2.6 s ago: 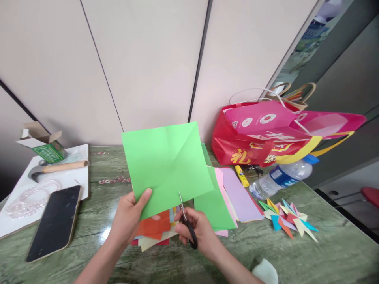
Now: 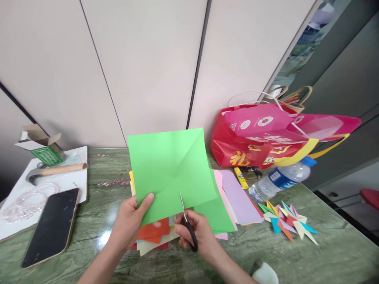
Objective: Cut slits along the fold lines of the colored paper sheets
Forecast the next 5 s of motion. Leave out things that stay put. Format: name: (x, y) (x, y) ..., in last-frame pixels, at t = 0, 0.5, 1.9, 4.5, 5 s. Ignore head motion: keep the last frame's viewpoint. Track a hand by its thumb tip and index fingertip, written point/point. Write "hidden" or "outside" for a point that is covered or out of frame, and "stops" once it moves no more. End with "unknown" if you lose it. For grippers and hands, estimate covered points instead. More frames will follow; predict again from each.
left hand: (158, 195)/(161, 200) (160, 198)/(163, 204) (160, 198)/(164, 205) (155, 194)/(154, 194) (154, 194)/(154, 194)

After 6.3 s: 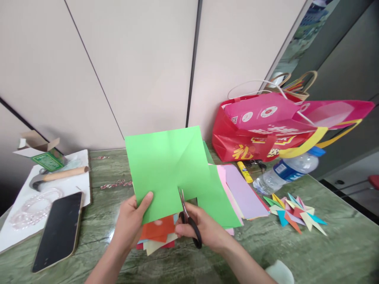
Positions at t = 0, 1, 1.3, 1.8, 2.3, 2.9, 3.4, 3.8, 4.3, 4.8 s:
creased green paper sheet: (168, 171) (149, 180) (173, 193) (173, 189) (168, 186) (161, 177) (166, 185) stops
black-handled scissors: (188, 219) (203, 207) (216, 193) (218, 187) (210, 197) (184, 221) (188, 217) stops
left hand: (157, 194)/(157, 199) (153, 205)/(154, 197) (162, 217)/(164, 205) (158, 199)/(161, 196) (156, 195)/(156, 195) (148, 190)/(148, 189) (155, 195)/(156, 195) (155, 195)/(156, 196) stops
right hand: (175, 233)/(172, 218) (194, 216)/(192, 207) (204, 187)/(201, 182) (203, 187)/(211, 184) (200, 197)/(200, 186) (176, 237)/(174, 226) (176, 237)/(174, 217) (174, 238)/(175, 218) (173, 236)/(176, 219) (174, 235)/(178, 220)

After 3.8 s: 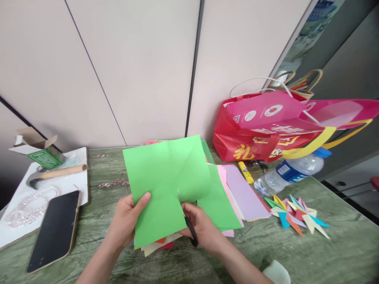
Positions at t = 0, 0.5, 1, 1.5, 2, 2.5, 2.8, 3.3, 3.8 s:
right hand: (172, 241)/(174, 219) (172, 238)/(175, 220) (173, 237)/(177, 221) (176, 234)/(179, 222) (170, 234)/(171, 214) (170, 230)/(170, 214) (171, 230)/(173, 218) (173, 228)/(175, 220) (174, 227)/(177, 219)

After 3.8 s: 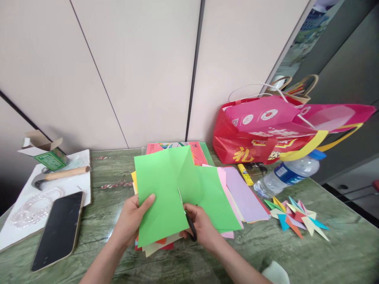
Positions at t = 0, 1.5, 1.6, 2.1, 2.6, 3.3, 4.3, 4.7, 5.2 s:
creased green paper sheet: (168, 191) (167, 194) (167, 194) (166, 194) (167, 194) (166, 195) (167, 199) stops
right hand: (174, 227)/(178, 220) (171, 226)/(176, 216) (172, 225)/(177, 217) (174, 223)/(178, 218) (173, 223)/(177, 217) (174, 218)/(177, 217) (171, 223)/(173, 211) (170, 226)/(175, 217) (171, 226)/(175, 216)

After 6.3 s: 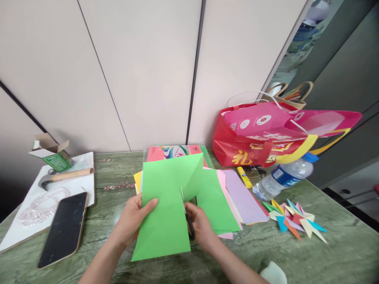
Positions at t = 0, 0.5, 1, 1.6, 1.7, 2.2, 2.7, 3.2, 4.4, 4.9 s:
creased green paper sheet: (168, 202) (167, 202) (167, 203) (165, 214) (166, 215) stops

